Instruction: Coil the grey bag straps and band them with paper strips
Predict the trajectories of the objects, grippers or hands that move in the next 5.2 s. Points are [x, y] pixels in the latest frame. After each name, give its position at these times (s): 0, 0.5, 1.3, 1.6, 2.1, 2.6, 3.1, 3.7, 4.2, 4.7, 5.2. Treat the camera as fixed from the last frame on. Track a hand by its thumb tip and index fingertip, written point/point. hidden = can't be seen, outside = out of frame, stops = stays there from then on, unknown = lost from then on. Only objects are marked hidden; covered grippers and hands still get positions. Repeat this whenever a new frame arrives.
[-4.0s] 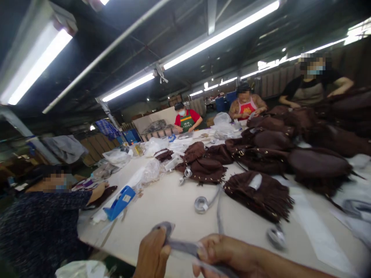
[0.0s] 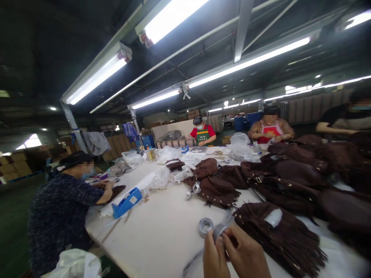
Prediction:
grey plastic-sleeved bag strap: [219, 231] [216, 232] [217, 229] [221, 230] [225, 232] [234, 253] [236, 273] [234, 274] [246, 276] [241, 268] [244, 275]
left hand: [217, 236]/[215, 229] [222, 247]/[224, 238] [224, 234]/[223, 229] [217, 229]/[222, 229] [217, 225]/[220, 222] [234, 245]/[232, 247] [227, 269]/[231, 260] [226, 268]/[226, 256] [232, 271]/[238, 263] [235, 267]/[234, 250] [238, 270]/[237, 250]
right hand: [226, 234]/[229, 241] [231, 242]/[223, 245] [231, 232]/[222, 228] [228, 225]/[225, 222] [231, 231]/[231, 228] [237, 255]/[226, 232] [246, 274]/[241, 253] outside/[240, 258] [262, 274]/[253, 256] [250, 263]/[241, 244] [245, 266]/[235, 249]

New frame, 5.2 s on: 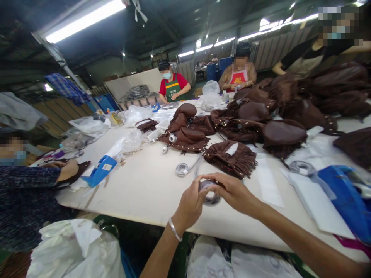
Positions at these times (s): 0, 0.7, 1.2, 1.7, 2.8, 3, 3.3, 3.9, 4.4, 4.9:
grey plastic-sleeved bag strap: [210, 192] [214, 193] [230, 203] [243, 221] [217, 215] [220, 214] [213, 202] [213, 202] [214, 205] [201, 208]
left hand: [206, 190]/[205, 179] [210, 199]/[206, 180] [222, 202]/[226, 196] [234, 218]/[247, 206] [217, 212]/[217, 210] [219, 211]/[219, 210] [214, 202]/[215, 201] [212, 201]/[214, 200] [218, 203]/[219, 200] [205, 209]/[196, 203]
right hand: [211, 187]/[204, 178] [224, 195]/[216, 188] [229, 211]/[224, 197] [242, 231]/[244, 234] [226, 235]/[217, 223] [228, 228]/[218, 223] [222, 215]/[217, 213] [218, 216]/[214, 213] [212, 199]/[205, 195] [192, 207]/[196, 206]

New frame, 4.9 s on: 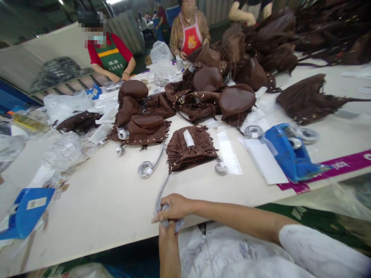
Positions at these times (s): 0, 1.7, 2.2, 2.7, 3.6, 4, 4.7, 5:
grey plastic-sleeved bag strap: [168, 216] hidden hidden [158, 216] [157, 218] [156, 220] [156, 221] [154, 222]
paper banding strip: hidden hidden [245, 135] [249, 132] [176, 221] [161, 225] [160, 222] [157, 224]
right hand: [155, 226]/[163, 216] [248, 148]/[248, 147] [250, 126]/[247, 128] [246, 124]/[249, 125] [159, 218]/[164, 219] [164, 226]/[161, 226] [161, 221]/[161, 220] [158, 221]/[161, 228]

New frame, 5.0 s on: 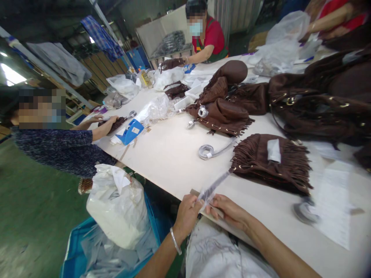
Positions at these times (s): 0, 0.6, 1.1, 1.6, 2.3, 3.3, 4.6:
grey plastic-sleeved bag strap: [205, 198] [205, 198] [208, 195] [202, 197] [202, 195] [208, 190] [217, 201]
paper banding strip: [206, 202] [202, 197] [204, 197] [195, 191] [197, 195] [201, 187] [219, 202]
left hand: [202, 200]/[200, 209] [203, 201]/[203, 202] [207, 201]/[208, 199] [200, 199]/[198, 202] [202, 198]/[204, 198] [207, 192]/[205, 195] [220, 203]/[217, 198]
right hand: [210, 201]/[208, 207] [208, 200]/[207, 201] [210, 199]/[209, 202] [220, 208]/[213, 196] [202, 196]/[204, 197] [207, 191]/[219, 183] [219, 207]/[225, 196]

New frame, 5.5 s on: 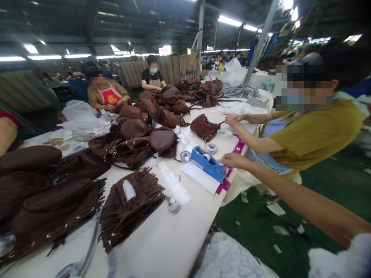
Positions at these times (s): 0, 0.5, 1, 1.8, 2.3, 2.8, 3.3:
small piece of clear tape: hidden [226, 165] [201, 202] outside hidden hidden hidden
right hand: [218, 160]/[224, 164] [226, 165]/[229, 170] unknown

